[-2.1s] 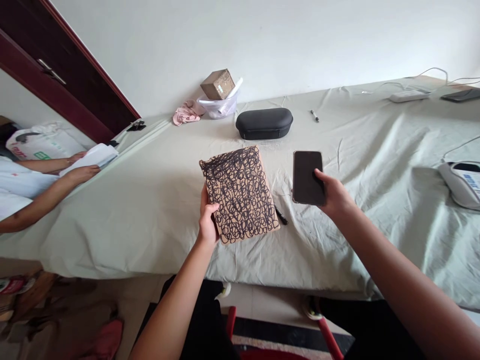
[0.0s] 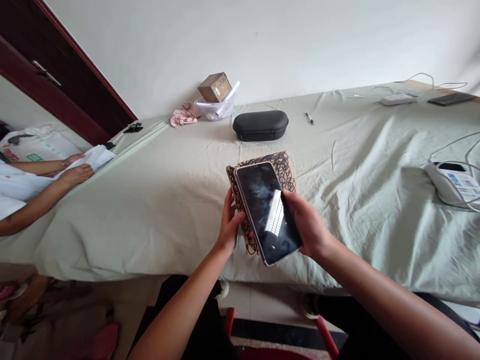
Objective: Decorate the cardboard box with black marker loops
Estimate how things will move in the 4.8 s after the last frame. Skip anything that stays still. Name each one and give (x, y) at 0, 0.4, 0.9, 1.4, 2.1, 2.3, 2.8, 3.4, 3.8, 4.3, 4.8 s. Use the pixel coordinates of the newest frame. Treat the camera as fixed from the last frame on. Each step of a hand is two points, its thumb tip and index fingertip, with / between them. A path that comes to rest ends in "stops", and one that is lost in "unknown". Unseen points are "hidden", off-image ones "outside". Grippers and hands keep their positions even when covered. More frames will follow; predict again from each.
cardboard box with black loops: hidden (263, 200) (262, 200) (261, 199) (261, 199) (261, 198) (262, 197) (264, 200) (262, 200) (257, 197) (243, 193)
black smartphone: (268, 212) (311, 170) (300, 193) (299, 198) (297, 194) stops
right hand: (278, 191)/(260, 198) (319, 160)/(319, 173) (303, 182)/(302, 192) (307, 192)/(304, 195) (303, 188)/(305, 192) (303, 186)/(305, 192) (303, 186)/(306, 192) (292, 194)/(306, 191) (293, 188)/(302, 185) (288, 196)/(308, 187) (275, 200)/(279, 202)

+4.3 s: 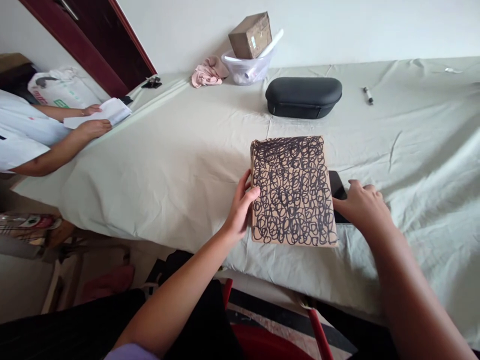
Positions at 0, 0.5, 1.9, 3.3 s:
cardboard box with black loops: (292, 190) (273, 182) (278, 180) (299, 182)
left hand: (258, 185)/(254, 170) (240, 179)/(241, 165) (239, 176)/(254, 175) (254, 197)/(261, 180)
right hand: (323, 194)/(351, 187) (306, 196)/(310, 199) (309, 189)/(300, 176) (330, 196)/(314, 182)

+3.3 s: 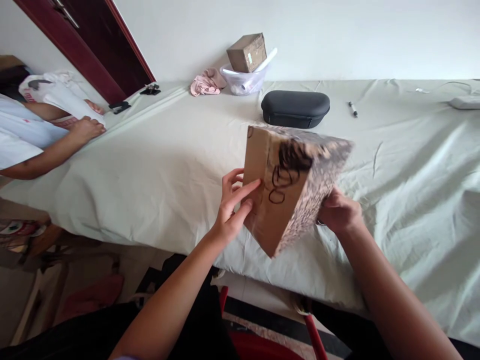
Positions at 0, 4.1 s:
cardboard box with black loops: (293, 185) (289, 172)
left hand: (252, 199)/(259, 183) (244, 183)/(241, 168)
right hand: (321, 198)/(306, 186) (328, 210)/(298, 190)

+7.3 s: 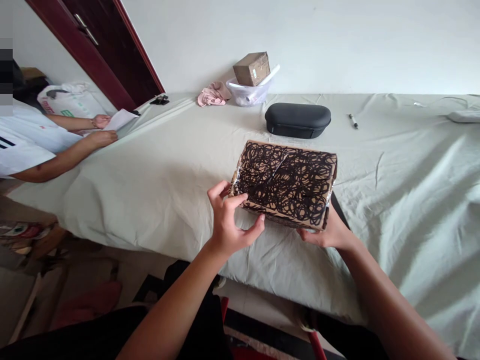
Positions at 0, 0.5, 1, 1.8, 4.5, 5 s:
cardboard box with black loops: (284, 185) (289, 198) (250, 182) (254, 184) hidden (288, 203)
black marker pen: hidden hidden (299, 200) (316, 197) (422, 266) (388, 289)
black marker cap: hidden hidden (293, 192) (316, 180) hidden hidden
left hand: (261, 216)/(250, 198) (262, 219)/(242, 174) (216, 182)/(228, 178) (218, 184)/(229, 179) unknown

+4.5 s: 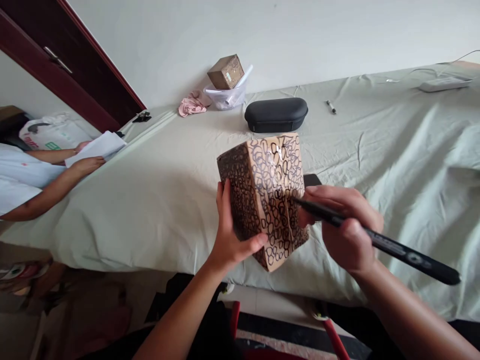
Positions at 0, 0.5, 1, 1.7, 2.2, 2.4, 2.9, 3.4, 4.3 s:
cardboard box with black loops: hidden (266, 199) (262, 196) (225, 183) (224, 184) (223, 183) (223, 183) (224, 183) hidden
black marker pen: (375, 240) (350, 266) (378, 235) (295, 177) (284, 175) (287, 171) (285, 223) (287, 223) (284, 184)
right hand: (335, 215)/(304, 197) (294, 240)/(289, 240) (317, 200)/(324, 201) (289, 190)/(285, 187) (280, 184)/(277, 183) (289, 181)/(280, 180) (282, 217)/(280, 218) (283, 215)/(283, 219) (278, 184)/(288, 180)

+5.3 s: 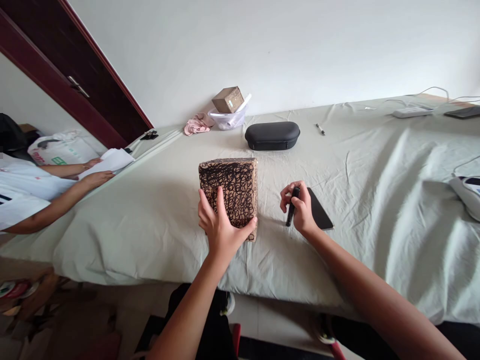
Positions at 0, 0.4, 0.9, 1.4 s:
black marker pen: (293, 207) (276, 209) (285, 205) (279, 204)
black marker cap: (295, 194) (274, 207) (275, 198) (276, 193)
right hand: (290, 196)/(292, 193) (272, 196)/(279, 216) (279, 196)/(282, 206) (295, 201)/(310, 194)

